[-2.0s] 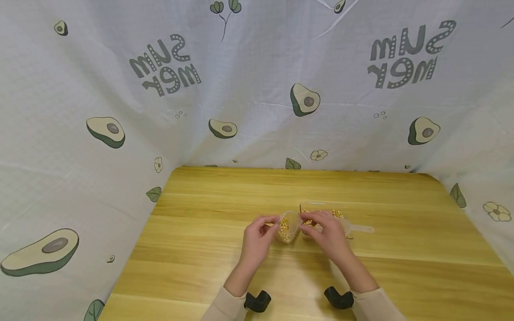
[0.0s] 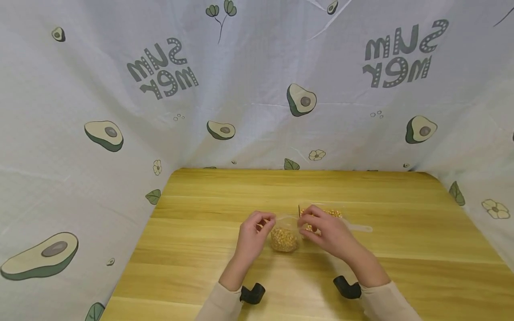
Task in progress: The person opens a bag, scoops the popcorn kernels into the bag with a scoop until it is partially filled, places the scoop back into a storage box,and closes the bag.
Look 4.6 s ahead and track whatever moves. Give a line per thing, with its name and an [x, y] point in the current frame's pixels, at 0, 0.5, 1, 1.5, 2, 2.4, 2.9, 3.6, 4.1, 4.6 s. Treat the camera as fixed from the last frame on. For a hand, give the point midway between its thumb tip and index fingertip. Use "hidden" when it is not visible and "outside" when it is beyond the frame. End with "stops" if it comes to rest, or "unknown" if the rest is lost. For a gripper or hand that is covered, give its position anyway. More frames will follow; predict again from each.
left hand: [286, 221] [284, 222] [283, 222] [286, 222] [289, 223] [289, 223] [292, 224] stops
right hand: [309, 232] [314, 229] [311, 217] [299, 223] [299, 223] [302, 221] [305, 224] [311, 222] [310, 224] unknown

